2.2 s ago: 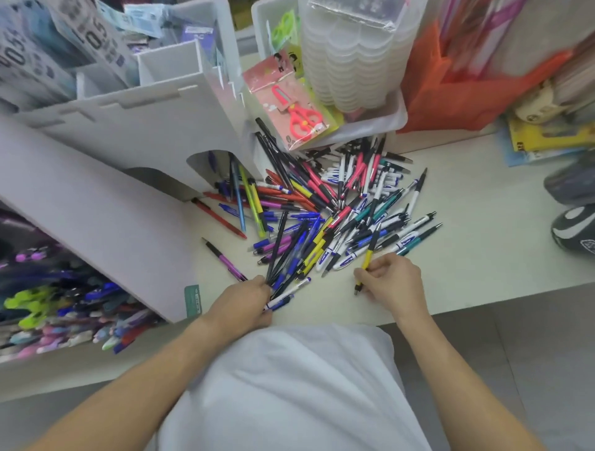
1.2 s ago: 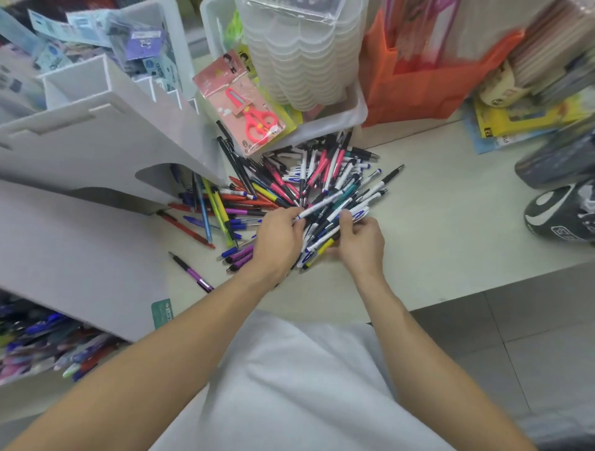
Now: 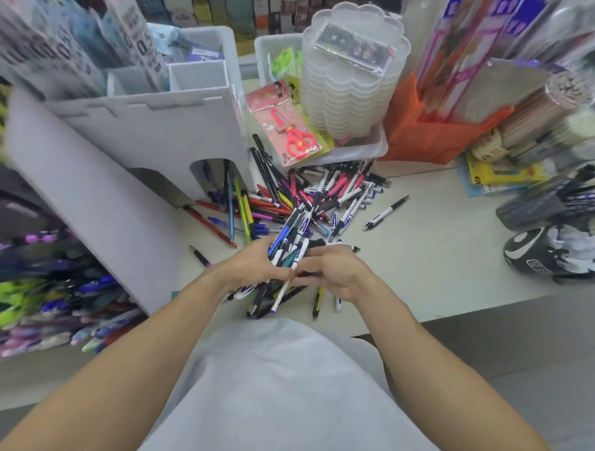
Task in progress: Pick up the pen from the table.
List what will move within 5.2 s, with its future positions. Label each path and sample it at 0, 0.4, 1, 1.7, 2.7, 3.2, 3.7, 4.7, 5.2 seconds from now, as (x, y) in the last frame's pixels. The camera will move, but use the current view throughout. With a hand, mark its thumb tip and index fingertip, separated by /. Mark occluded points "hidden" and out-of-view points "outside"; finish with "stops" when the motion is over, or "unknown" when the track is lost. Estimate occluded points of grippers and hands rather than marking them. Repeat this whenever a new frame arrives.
bunch of assorted pens: (283, 258) (259, 262) (242, 265) (235, 286) (251, 307) (236, 307) (229, 308) (204, 281) (185, 301)
bunch of teal pens: hidden hidden hidden hidden (250, 285) (257, 244) (250, 259) (272, 289) (258, 294)
bunch of white pens with blue clips: hidden hidden hidden hidden hidden hidden hidden (201, 254) (183, 271)
bunch of yellow and black pens: hidden hidden (228, 325) (229, 337) (248, 342) (229, 338) (231, 334) (211, 312) (187, 335)
left hand: (297, 278)/(298, 255) (276, 273)/(275, 267) (255, 274)/(261, 263) (255, 306)/(259, 297) (275, 329)/(277, 306) (261, 329)/(256, 312) (253, 318)/(248, 305) (227, 277)/(219, 275) (205, 300)/(203, 295)
right hand: (298, 271)/(294, 270) (278, 241)/(283, 243) (250, 235)/(274, 189) (249, 236)/(264, 204) (260, 255)/(247, 242) (283, 187)/(275, 195) (232, 248)/(239, 251) (267, 263)/(262, 287) (244, 298)/(239, 303)

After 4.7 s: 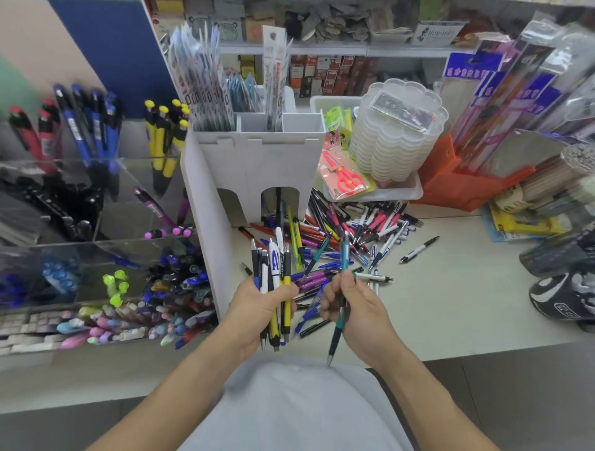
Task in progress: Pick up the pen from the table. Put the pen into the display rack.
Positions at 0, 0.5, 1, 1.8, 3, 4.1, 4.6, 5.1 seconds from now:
bunch of assorted pens: (272, 290) (259, 306) (27, 301) outside outside (51, 347) (108, 349) (122, 344)
bunch of teal pens: (341, 299) (333, 301) (161, 231) outside outside outside stops
bunch of white pens with blue clips: (275, 265) (266, 276) (14, 267) outside outside (90, 214) (138, 296) (156, 333)
bunch of yellow and black pens: (281, 318) (264, 335) (76, 335) outside outside (50, 387) (108, 389) (130, 355)
blue pens with black grips: hidden hidden hidden hidden hidden hidden (91, 332) (100, 323)
left hand: (297, 287)/(289, 285) (285, 304)/(279, 300) (90, 278)/(97, 277) outside outside (65, 334)/(105, 326) (138, 321)/(157, 307) (139, 321)/(160, 316)
right hand: (340, 275)/(331, 298) (321, 304)/(313, 309) (121, 257)/(111, 249) outside outside (77, 143)/(89, 147) (94, 293)/(104, 286) (138, 277)/(132, 294)

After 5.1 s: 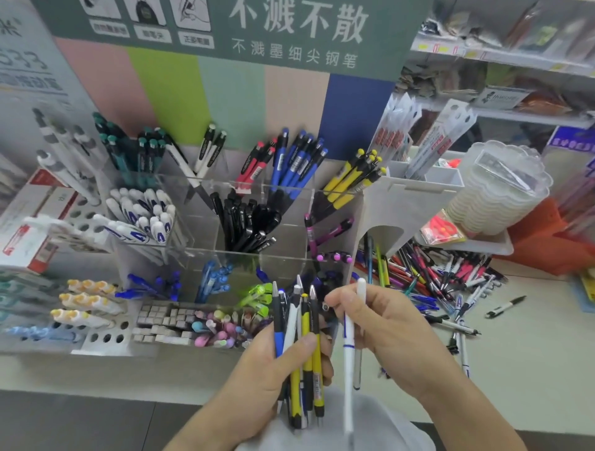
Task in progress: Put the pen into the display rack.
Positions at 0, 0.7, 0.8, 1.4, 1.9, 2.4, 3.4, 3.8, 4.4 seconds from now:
bunch of assorted pens: (297, 353) (283, 345) (284, 346) (301, 360) (308, 363) (318, 359) (273, 324) (234, 299) (284, 319)
bunch of white pens with blue clips: (352, 349) (351, 367) (347, 369) (335, 291) (328, 294) (364, 277) (429, 311) (385, 317) (325, 363)
bunch of yellow and black pens: (306, 364) (292, 364) (293, 365) (313, 367) (317, 373) (333, 372) (280, 316) (239, 297) (291, 319)
blue pens with black grips: (278, 330) (265, 325) (267, 326) (287, 366) hidden hidden hidden hidden hidden
left hand: (318, 335)/(325, 333) (305, 320)/(307, 331) (306, 324)/(310, 327) (314, 337)/(345, 345) (327, 349)/(343, 348) (338, 358)/(337, 354) (316, 311)/(310, 307) (272, 273)/(258, 298) (331, 335)/(311, 343)
right hand: (339, 296)/(320, 309) (339, 314)/(313, 315) (327, 323)/(308, 345) (311, 305)/(316, 304) (313, 301)/(314, 309) (334, 300)/(336, 306) (411, 276)/(390, 275) (364, 293)/(340, 295) (315, 344)/(290, 354)

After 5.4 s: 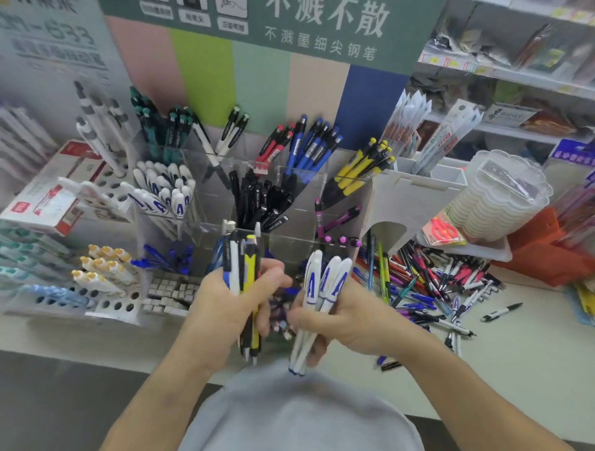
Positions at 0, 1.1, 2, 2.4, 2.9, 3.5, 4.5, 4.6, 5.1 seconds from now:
bunch of assorted pens: (242, 288) (191, 294) (249, 296) (246, 294) (260, 305) (281, 330) (284, 292) (284, 260) (283, 220)
bunch of white pens with blue clips: (316, 307) (195, 197) stops
bunch of yellow and black pens: (250, 284) (200, 294) (267, 301) (272, 290) (357, 307) (296, 336) (358, 266) (356, 241) (415, 136)
blue pens with black grips: hidden hidden hidden hidden hidden hidden (274, 277) (273, 256) (270, 216)
red and black pen: hidden hidden hidden hidden hidden hidden (295, 307) (296, 297) (299, 245)
left hand: (283, 268)/(282, 274) (225, 263)/(224, 260) (267, 272)/(278, 281) (257, 268)/(276, 273) (279, 276)/(286, 304) (300, 300)/(303, 315) (309, 276)/(308, 289) (311, 250)/(310, 262) (310, 200)/(315, 230)
right hand: (289, 308)/(293, 321) (200, 194)/(220, 158) (282, 333)/(300, 321) (298, 309)/(300, 302) (392, 291)/(377, 279) (304, 297)/(302, 283) (378, 239)/(379, 240) (381, 214)/(383, 213) (450, 116)/(457, 109)

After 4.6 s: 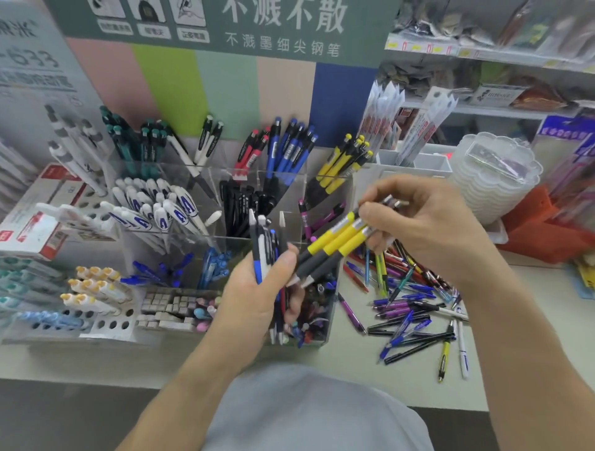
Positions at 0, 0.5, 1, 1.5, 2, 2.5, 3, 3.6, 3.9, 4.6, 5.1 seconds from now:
bunch of assorted pens: (269, 265) (262, 226) (264, 236) (282, 252) (273, 278) (285, 302) (271, 299) (201, 269) (194, 265) (197, 270) (208, 259)
bunch of yellow and black pens: (340, 239) (389, 129) (341, 159) (317, 165) (333, 150) stops
white pens with black grips: hidden hidden hidden (268, 237) (258, 269) (307, 244) (279, 273) (206, 142) (200, 131) (200, 145) (203, 157)
blue pens with black grips: (258, 262) (249, 223) (250, 231) (289, 260) (283, 282) (282, 281) (241, 278) (195, 274) (188, 269) (192, 273) (205, 264)
red and black pen: (284, 301) (281, 249) (279, 255) (297, 257) (294, 275) (292, 314) (253, 293) (211, 270) (205, 263) (208, 269) (214, 252)
left hand: (293, 253)/(296, 265) (288, 203)/(296, 233) (294, 220)/(299, 238) (310, 246)/(310, 223) (298, 250)/(312, 291) (302, 286)/(304, 315) (288, 281)/(291, 301) (214, 256)/(220, 237) (208, 252)/(213, 233) (212, 259)/(222, 239) (215, 254)/(228, 223)
right hand: (362, 210)/(363, 209) (420, 105)/(427, 98) (335, 142)/(346, 123) (325, 162)/(326, 130) (283, 214)/(279, 204) (312, 204)/(310, 193) (279, 243)/(282, 245) (203, 116)/(210, 108) (187, 137)/(198, 99) (196, 130)/(208, 106) (240, 292)/(254, 276)

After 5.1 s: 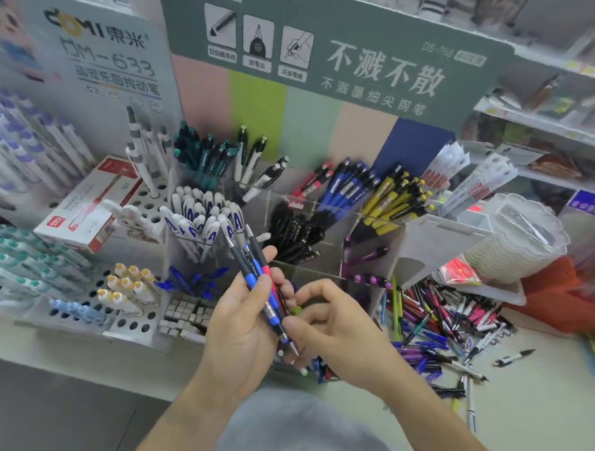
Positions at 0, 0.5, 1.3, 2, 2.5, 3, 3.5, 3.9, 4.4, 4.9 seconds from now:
bunch of assorted pens: (260, 284) (268, 286) (301, 300) (306, 256) hidden hidden hidden hidden hidden hidden
blue pens with black grips: (258, 288) (276, 291) (305, 305) (316, 267) (397, 196) (353, 180) (348, 193) (343, 189) (354, 191) (354, 191)
red and black pen: (268, 277) hidden hidden hidden (285, 252) (265, 220) (325, 170) (327, 168) (314, 178) (314, 178)
left hand: (271, 281)/(282, 250) (292, 277)/(282, 263) (300, 287)/(316, 277) (316, 248)/(318, 256) (290, 259)/(290, 234) (276, 216)/(257, 190) (339, 177)/(337, 167) (326, 178)/(332, 149) (350, 176)/(344, 143) (398, 368)/(384, 350)
right hand: (284, 321)/(296, 306) (324, 319)/(321, 314) (314, 314)/(316, 281) (327, 298)/(315, 281) (434, 206)/(434, 188) (350, 162)/(350, 143) (360, 183)/(368, 164) (354, 187)/(359, 146) (427, 218)/(436, 195) (433, 426)/(470, 417)

